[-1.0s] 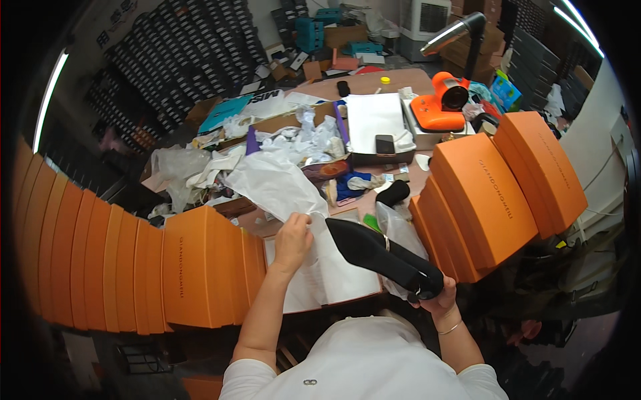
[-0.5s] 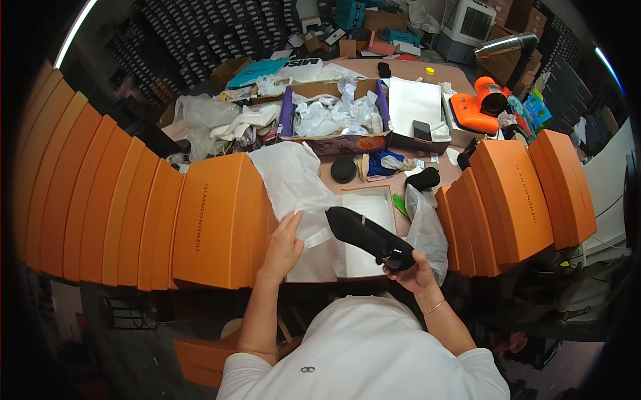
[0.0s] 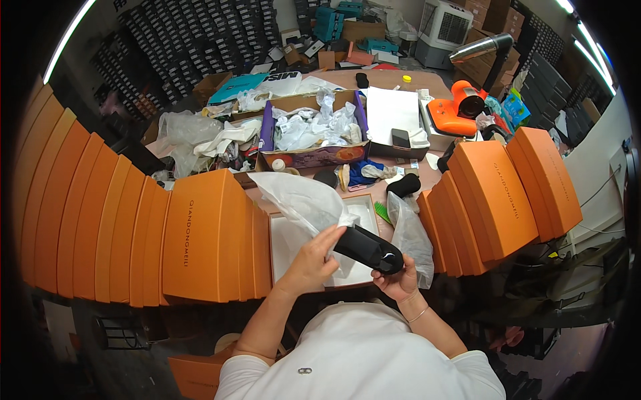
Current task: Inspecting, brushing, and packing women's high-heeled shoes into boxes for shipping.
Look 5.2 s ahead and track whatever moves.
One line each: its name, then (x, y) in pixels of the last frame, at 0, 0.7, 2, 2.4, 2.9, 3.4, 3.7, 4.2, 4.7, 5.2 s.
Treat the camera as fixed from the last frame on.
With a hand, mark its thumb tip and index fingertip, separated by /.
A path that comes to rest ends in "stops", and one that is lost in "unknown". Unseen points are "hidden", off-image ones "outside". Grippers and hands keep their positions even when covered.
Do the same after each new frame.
black high-heeled shoe: (367, 248) (343, 234) (376, 236) (425, 233) (440, 194) (351, 241) (346, 244) hidden hidden hidden
white translucent dust bag: (301, 203) (353, 218) (374, 242) (418, 239) (430, 202) (328, 246) (320, 241) (346, 244) (346, 234) (343, 233)
shoe wrapped in white bag: (412, 235) (412, 235) (412, 235) (412, 235) (412, 235) (412, 235) (412, 235) (412, 235) (412, 235) (422, 242)
white tissue paper sheet: (362, 215) (362, 215) (362, 215) (366, 215) (377, 216) (396, 218) (396, 218) (396, 218) (407, 226) (396, 226)
left hand: (333, 257)/(342, 228) (340, 238)/(329, 227) (385, 251)/(380, 239) (362, 260)/(346, 251) (353, 259)/(350, 257) (289, 265)/(284, 262) (281, 261)/(278, 258) (333, 270)/(333, 256) (359, 259)/(355, 237) (370, 244)/(371, 227)
right hand: (407, 254)/(381, 250) (352, 266)/(349, 238) (401, 272)/(376, 253) (429, 238)/(417, 237) (436, 229)/(426, 210) (351, 261)/(357, 252) (349, 267)/(354, 254) (352, 259)/(355, 242) (417, 267)/(418, 249) (420, 242)/(419, 233)

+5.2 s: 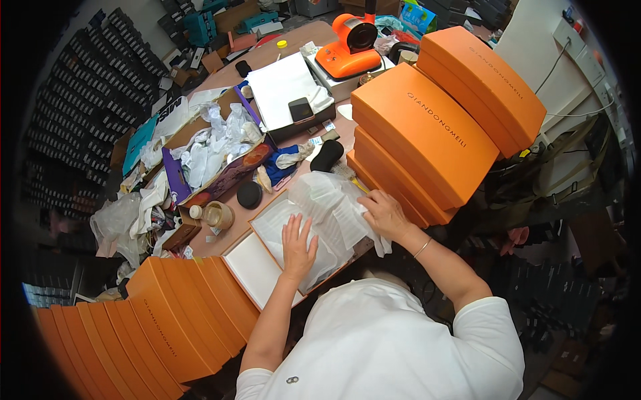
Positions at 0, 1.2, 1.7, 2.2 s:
shoe wrapped in white bag: (367, 215) (271, 246) (259, 264) (296, 235)
left hand: (317, 237)/(310, 220) (278, 248)/(276, 240) (264, 263)/(257, 256) (313, 246)/(293, 237)
right hand: (367, 211)/(362, 201) (303, 288)/(287, 253) (356, 209)/(354, 205) (351, 229)/(347, 219)

